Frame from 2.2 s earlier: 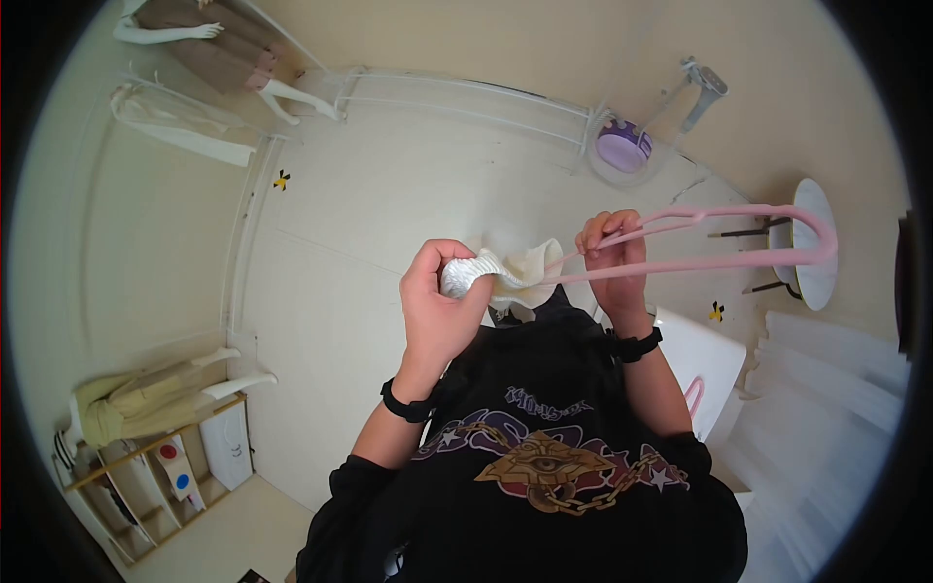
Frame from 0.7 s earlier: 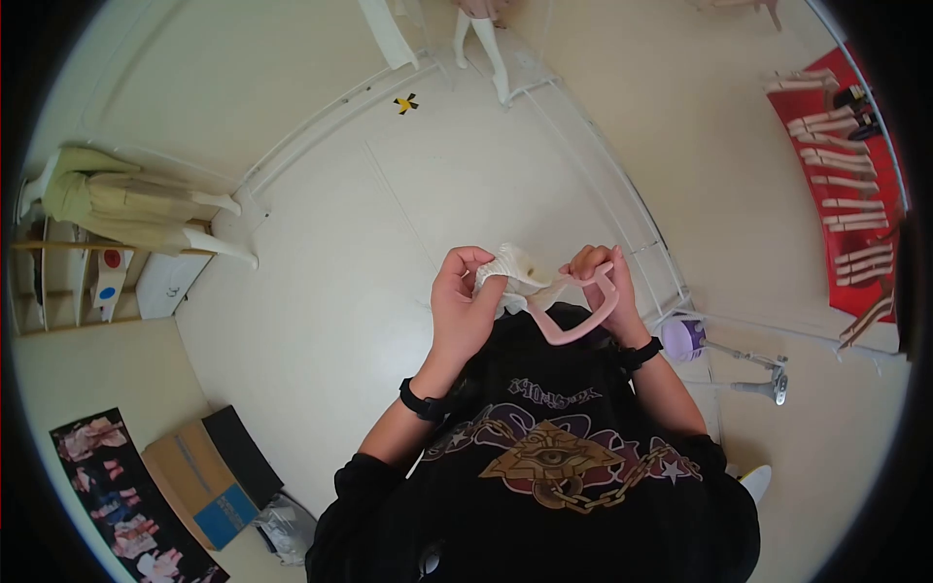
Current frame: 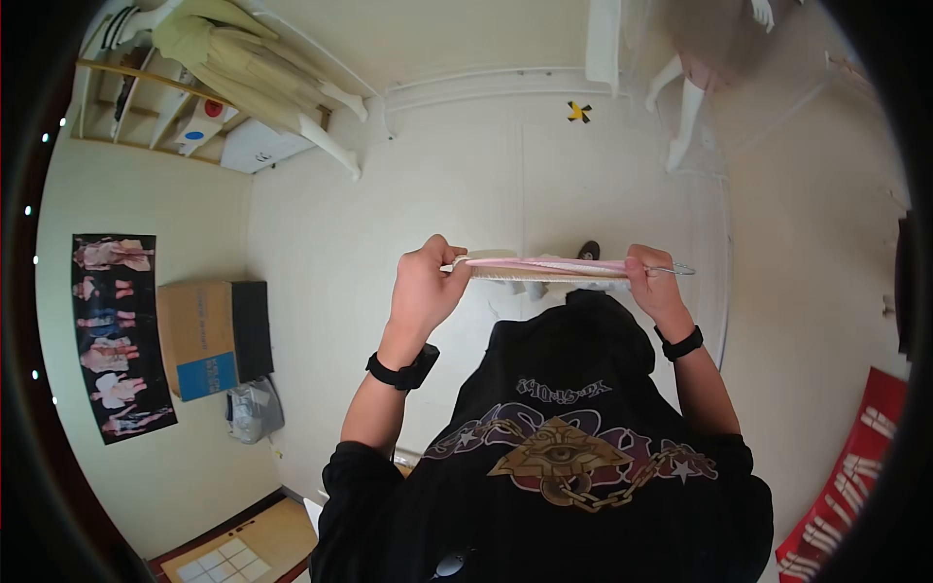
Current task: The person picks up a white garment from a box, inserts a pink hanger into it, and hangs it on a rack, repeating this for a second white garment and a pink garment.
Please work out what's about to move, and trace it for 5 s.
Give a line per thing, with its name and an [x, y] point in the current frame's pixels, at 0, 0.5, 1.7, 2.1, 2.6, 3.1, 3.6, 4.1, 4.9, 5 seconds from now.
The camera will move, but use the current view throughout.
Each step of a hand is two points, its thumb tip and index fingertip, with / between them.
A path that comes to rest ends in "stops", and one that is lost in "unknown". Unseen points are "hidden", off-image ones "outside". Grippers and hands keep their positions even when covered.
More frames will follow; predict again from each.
white elastic-waist pants: [528, 277] [524, 171] [556, 9] outside outside outside outside outside hidden hidden
pink plastic hanger: [551, 264] [573, 148] outside outside outside outside outside hidden hidden hidden
left hand: [467, 260]/[450, 264] [505, 77]/[493, 74] outside outside outside outside outside [575, 0]/[577, 4] [479, 249]/[484, 253] [468, 276]/[472, 279]
right hand: [618, 260]/[632, 275] [581, 103]/[607, 115] outside outside outside outside outside [525, 12]/[541, 16] [341, 215]/[342, 224] [330, 228]/[331, 236]

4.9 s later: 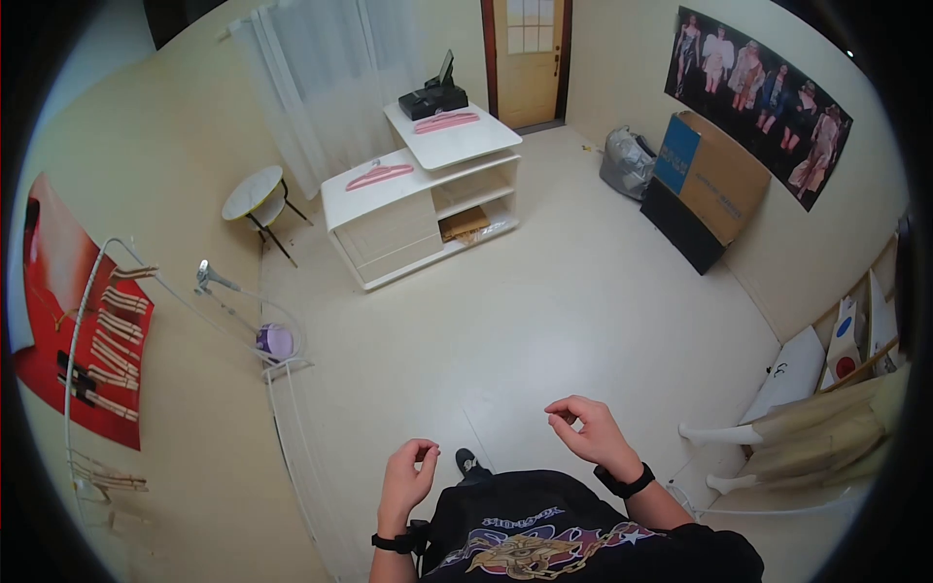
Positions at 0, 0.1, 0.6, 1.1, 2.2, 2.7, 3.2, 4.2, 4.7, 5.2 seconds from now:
left hand: [435, 450]/[434, 449] [436, 427]/[436, 427] [506, 354]/[504, 356] [592, 250]/[588, 253] [668, 161]/[666, 165] [678, 137]/[676, 139] [703, 136]/[702, 138] [678, 114]/[677, 115] stops
right hand: [554, 419]/[551, 412] [558, 404]/[557, 397] [589, 355]/[588, 352] [650, 256]/[647, 256] [709, 186]/[709, 189] [708, 143]/[706, 144] [729, 154]/[729, 155] [706, 125]/[705, 128] [689, 138]/[686, 150] [688, 141]/[686, 149]

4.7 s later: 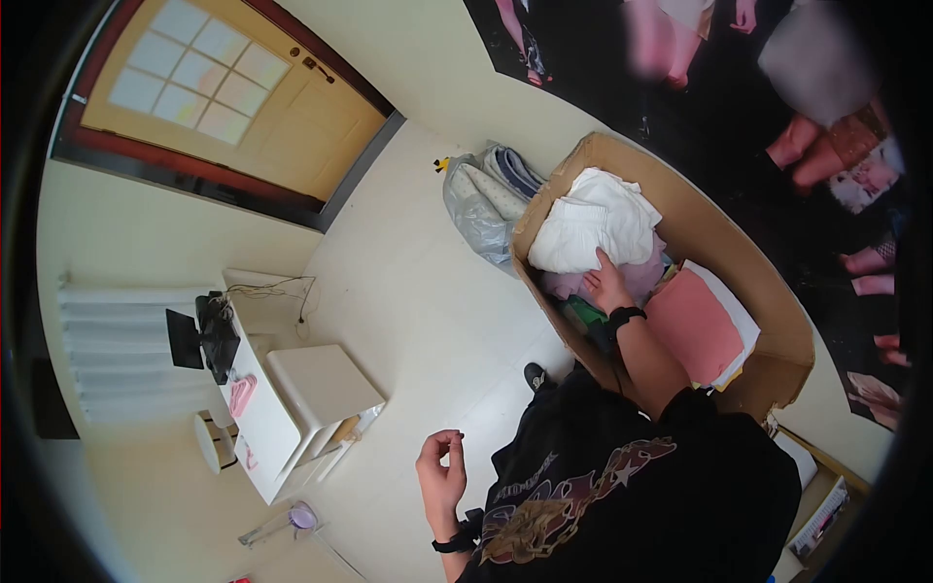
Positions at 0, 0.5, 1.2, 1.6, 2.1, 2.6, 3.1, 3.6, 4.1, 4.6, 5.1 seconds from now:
white elastic-waist pants: [595, 222] [594, 221] [575, 212] [355, 415] [333, 521] [293, 524] [268, 515] [243, 547] [241, 540] stops
left hand: [457, 438]/[457, 436] [473, 434]/[473, 431] [443, 443]/[445, 442] [369, 480]/[366, 437] [346, 536]/[339, 516] [322, 538]/[297, 534] [281, 551]/[283, 547] [256, 554]/[254, 550] [249, 544]/[244, 539] stops
right hand: [593, 248]/[594, 262] [595, 248]/[593, 259] [626, 220]/[600, 189] [428, 498]/[406, 481] [329, 508]/[332, 493] [311, 523]/[317, 521] [281, 488]/[277, 483] [252, 498]/[246, 491] [246, 543]/[242, 538] [240, 546]/[240, 548] [239, 544]/[236, 540]

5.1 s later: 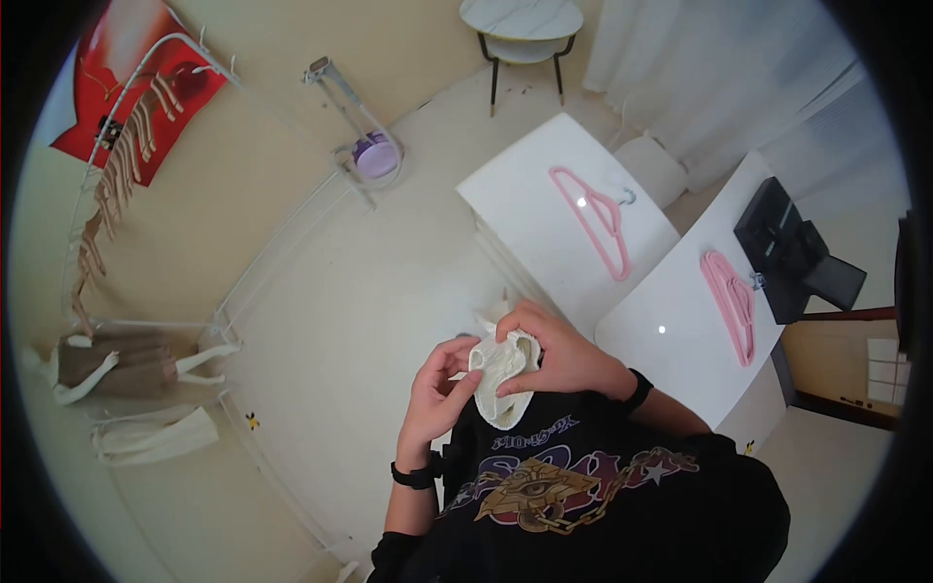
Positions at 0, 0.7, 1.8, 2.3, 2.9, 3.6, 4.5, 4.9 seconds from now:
white elastic-waist pants: [503, 372] [471, 289] [453, 272] [441, 287] [391, 354] [355, 410] [292, 423] [262, 423]
pink plastic hanger: [593, 217] [593, 217] [591, 219] [605, 209] [438, 109] [357, 405] [275, 414] [242, 409]
left hand: [477, 376]/[473, 340] [434, 297]/[439, 261] [417, 224]/[414, 231] [385, 256]/[379, 260] [323, 373]/[318, 374] [308, 433]/[311, 437] [258, 464]/[258, 466] [229, 460]/[224, 463]
right hand: [503, 397]/[498, 342] [495, 241]/[506, 221] [620, 245]/[626, 244] [629, 232]/[632, 234] [464, 154]/[452, 167] [338, 379]/[324, 377] [251, 415]/[250, 393] [212, 421]/[218, 405]

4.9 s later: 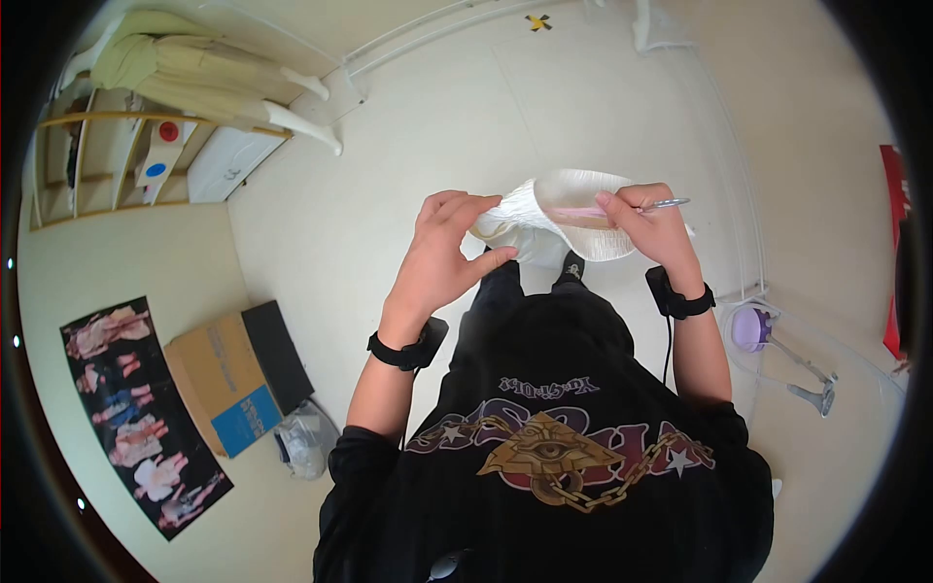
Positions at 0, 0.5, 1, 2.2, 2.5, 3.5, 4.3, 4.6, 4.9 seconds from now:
white elastic-waist pants: [551, 216] [524, 158] [436, 114] outside outside outside stops
pink plastic hanger: [588, 213] [454, 95] [365, 24] outside hidden hidden hidden hidden hidden
left hand: [502, 230]/[494, 203] [414, 109]/[415, 99] [304, 67]/[303, 68] outside outside outside outside outside outside
right hand: [594, 202]/[619, 227] [497, 102]/[523, 115] [475, 40]/[480, 38] outside outside unknown

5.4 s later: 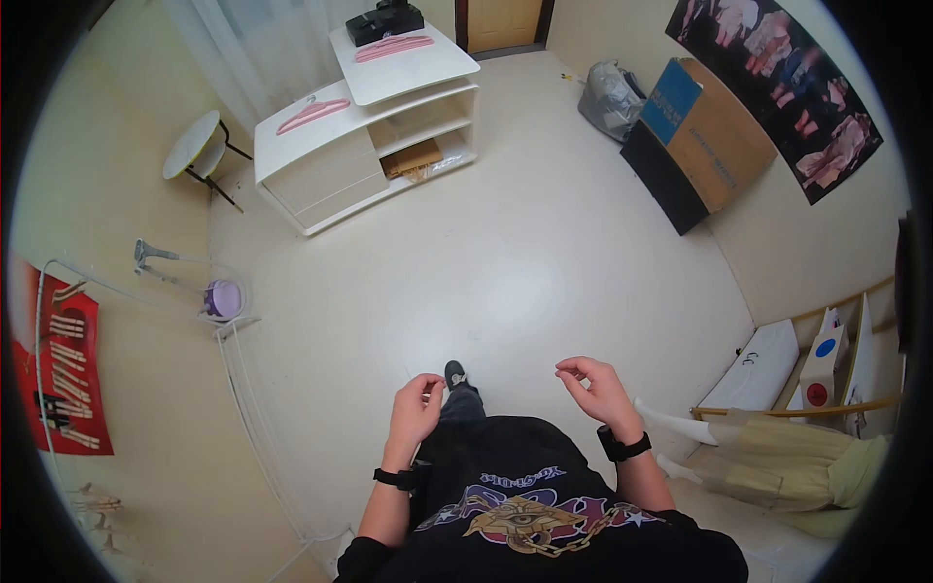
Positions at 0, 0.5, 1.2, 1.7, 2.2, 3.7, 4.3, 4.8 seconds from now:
crumpled white garment: hidden hidden [692, 87] [692, 87] [692, 87] [692, 87] [692, 84] [692, 63]
left hand: [441, 384]/[442, 381] [491, 253]/[491, 255] [620, 138]/[617, 142] [659, 93]/[658, 96] [660, 67]/[658, 70] [672, 52]/[672, 54] [650, 39]/[649, 41] [661, 39]/[660, 42]
right hand: [564, 375]/[560, 369] [600, 261]/[597, 257] [679, 155]/[675, 156] [699, 109]/[698, 112] [699, 83]/[698, 85] [692, 76]/[694, 83] [679, 79]/[684, 89] [694, 65]/[693, 66]

